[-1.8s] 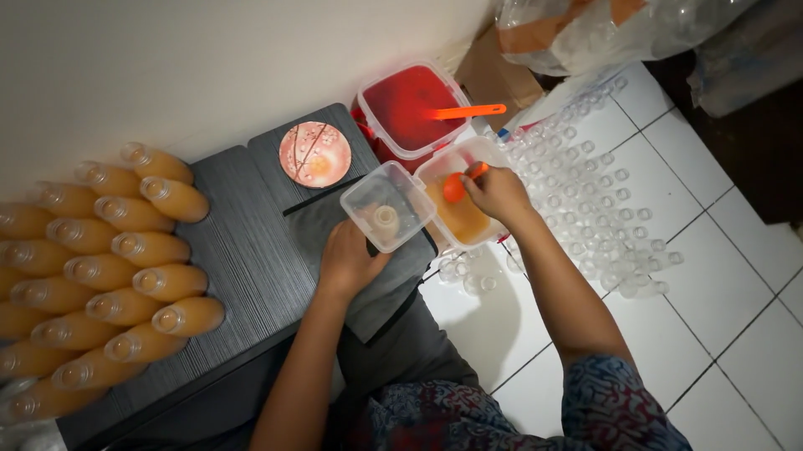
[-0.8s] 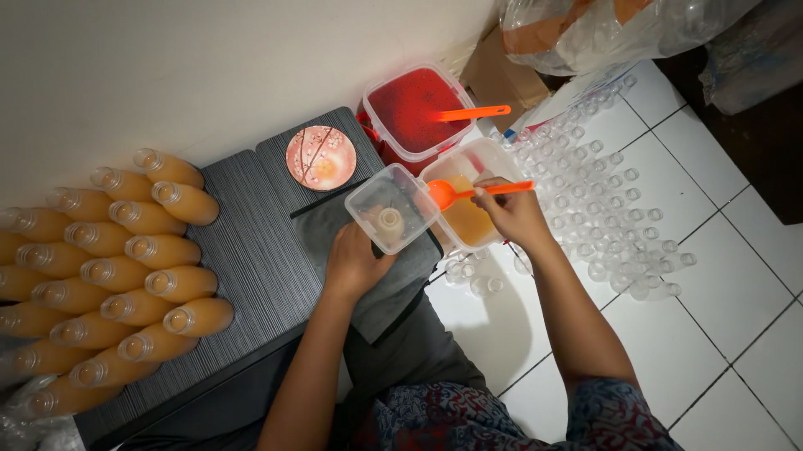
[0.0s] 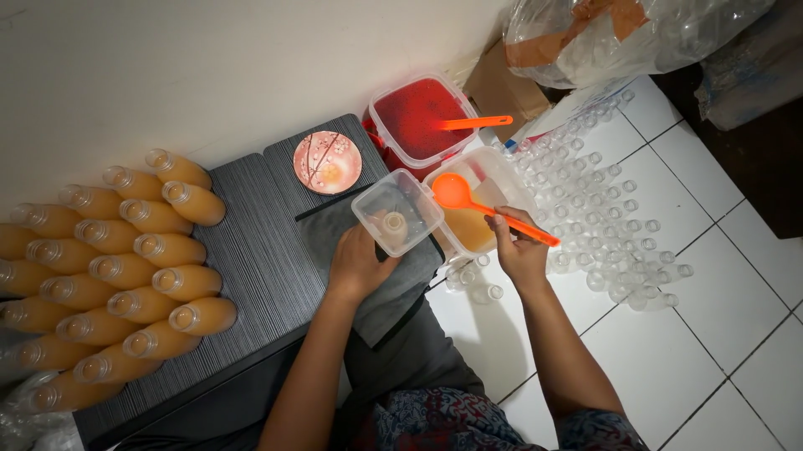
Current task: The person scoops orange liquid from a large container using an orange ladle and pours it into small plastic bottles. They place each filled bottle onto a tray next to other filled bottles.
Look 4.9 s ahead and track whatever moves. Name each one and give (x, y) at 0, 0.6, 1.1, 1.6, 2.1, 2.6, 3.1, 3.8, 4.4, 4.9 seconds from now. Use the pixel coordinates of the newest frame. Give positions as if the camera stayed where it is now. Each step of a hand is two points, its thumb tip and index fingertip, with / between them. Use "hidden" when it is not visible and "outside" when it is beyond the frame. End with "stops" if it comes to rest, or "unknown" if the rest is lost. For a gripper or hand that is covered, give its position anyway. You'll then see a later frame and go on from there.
orange plastic ladle: (486, 209) (510, 197) (471, 220) (464, 228) (457, 237) (450, 251) (515, 216) (469, 185) (454, 195) (472, 193)
right hand: (494, 217)/(494, 208) (525, 205)/(524, 196) (481, 232)/(482, 222) (481, 242)/(477, 231) (471, 256)/(468, 245) (465, 274)/(457, 276) (527, 244)/(522, 243) (471, 191)/(470, 187) (451, 199)/(448, 199) (483, 188)/(473, 182)

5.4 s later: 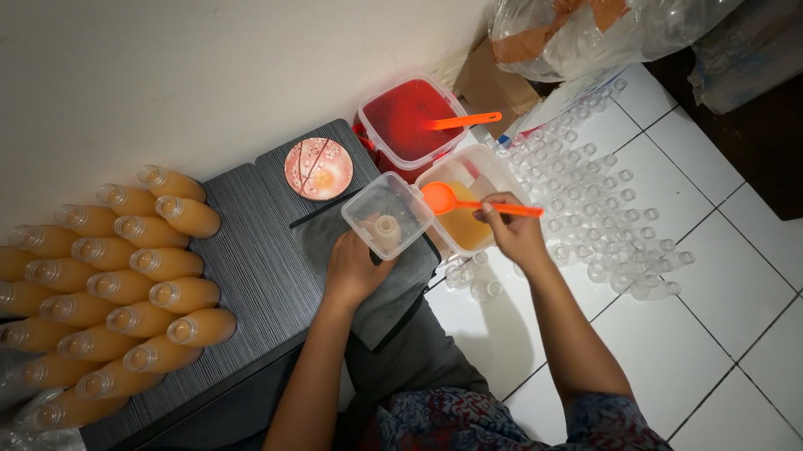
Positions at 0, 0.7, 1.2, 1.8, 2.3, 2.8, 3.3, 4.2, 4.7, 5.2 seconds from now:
orange plastic ladle: (474, 205) (488, 201) (481, 211) (454, 234) (451, 235) (447, 240) (444, 242) (436, 249) (492, 191) (462, 191)
right hand: (482, 206)/(480, 201) (504, 212)/(503, 207) (495, 224)/(496, 215) (466, 251)/(465, 244) (467, 251)/(464, 244) (460, 255)/(457, 250) (458, 259)/(453, 253) (456, 281)/(447, 272) (504, 193)/(499, 193) (458, 198)/(458, 193)

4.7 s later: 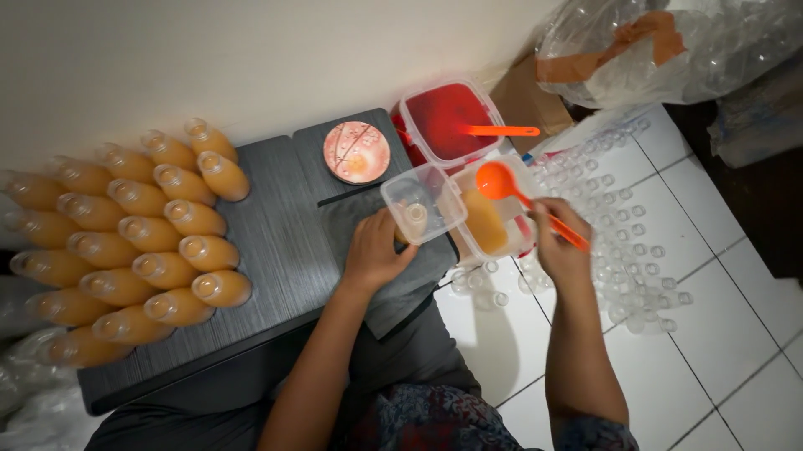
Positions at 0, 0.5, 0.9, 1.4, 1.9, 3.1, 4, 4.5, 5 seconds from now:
orange plastic ladle: (526, 202) (486, 199) (469, 211) (477, 207) (469, 219) (473, 207) (485, 196) (528, 194) (539, 204)
right hand: (538, 205)/(532, 205) (482, 205)/(481, 200) (456, 220)/(459, 225) (474, 209)/(478, 214) (465, 232)/(470, 243) (467, 209)/(464, 209) (483, 187)/(475, 195) (554, 183)/(538, 190) (582, 196)/(563, 199)

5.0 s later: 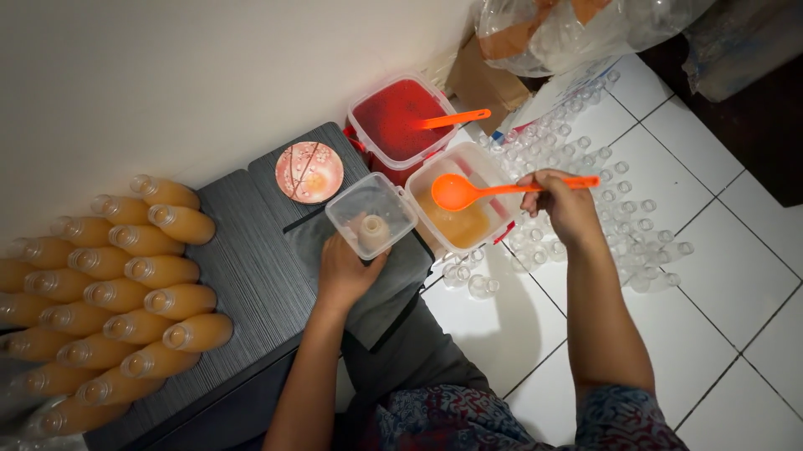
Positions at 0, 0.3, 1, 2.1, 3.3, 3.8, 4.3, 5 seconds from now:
orange plastic ladle: (501, 190) (505, 188) (449, 217) (431, 248) (449, 198) (440, 192) (456, 196) (490, 200)
right hand: (540, 175)/(523, 180) (550, 182)/(529, 186) (493, 223)/(475, 231) (463, 296)/(448, 286) (449, 194)/(452, 197) (433, 193)/(429, 201) (466, 181)/(460, 189) (528, 191)/(508, 197)

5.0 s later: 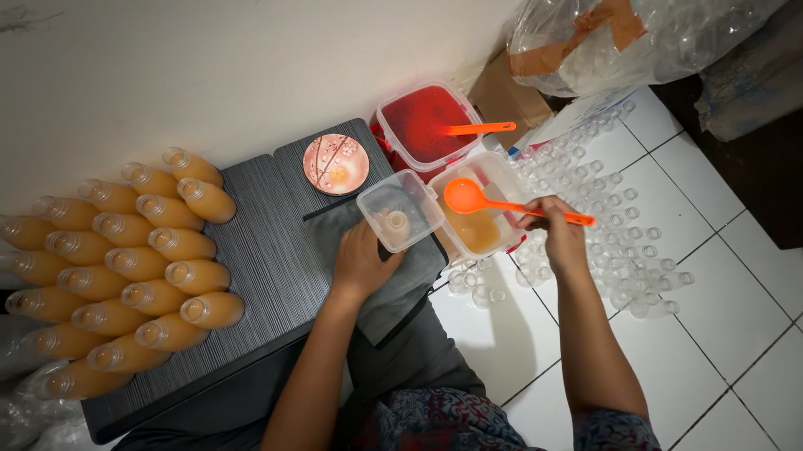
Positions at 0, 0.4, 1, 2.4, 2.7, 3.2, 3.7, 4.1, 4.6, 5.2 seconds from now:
orange plastic ladle: (508, 207) (528, 193) (485, 209) (453, 245) (512, 225) (482, 213) (460, 209) (466, 210) (499, 212) (530, 195)
left hand: (402, 249)/(384, 213) (403, 249)/(387, 215) (403, 252)/(387, 218) (404, 251)/(390, 222) (404, 254)/(389, 224) (404, 254)/(386, 229) (404, 257)/(383, 224) (403, 255)/(381, 222) (402, 249)/(380, 216) (401, 247)/(391, 212)
right hand: (547, 201)/(526, 206) (585, 190)/(553, 196) (532, 211)/(506, 214) (482, 293)/(466, 284) (529, 283)/(519, 266) (483, 217)/(485, 218) (452, 208)/(449, 212) (471, 203)/(463, 210) (528, 203)/(512, 211) (595, 189)/(562, 201)

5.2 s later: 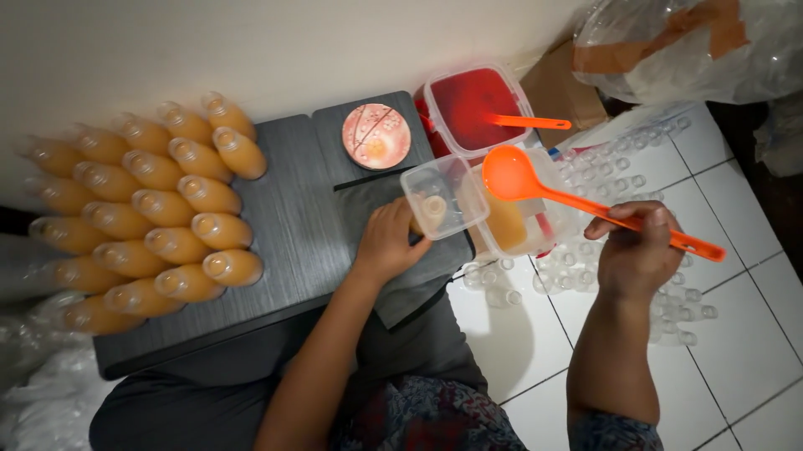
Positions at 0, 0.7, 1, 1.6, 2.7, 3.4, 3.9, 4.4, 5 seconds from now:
orange plastic ladle: (581, 204) (525, 216) (517, 219) (509, 235) (553, 229) (497, 203) (504, 202) (526, 206) (567, 212)
right hand: (655, 210)/(614, 216) (581, 228)/(552, 225) (565, 237)/(538, 234) (541, 267)/(520, 260) (573, 243)/(562, 248) (484, 201)/(482, 203) (511, 198)/(502, 203) (551, 201)/(534, 207) (620, 226)/(585, 223)

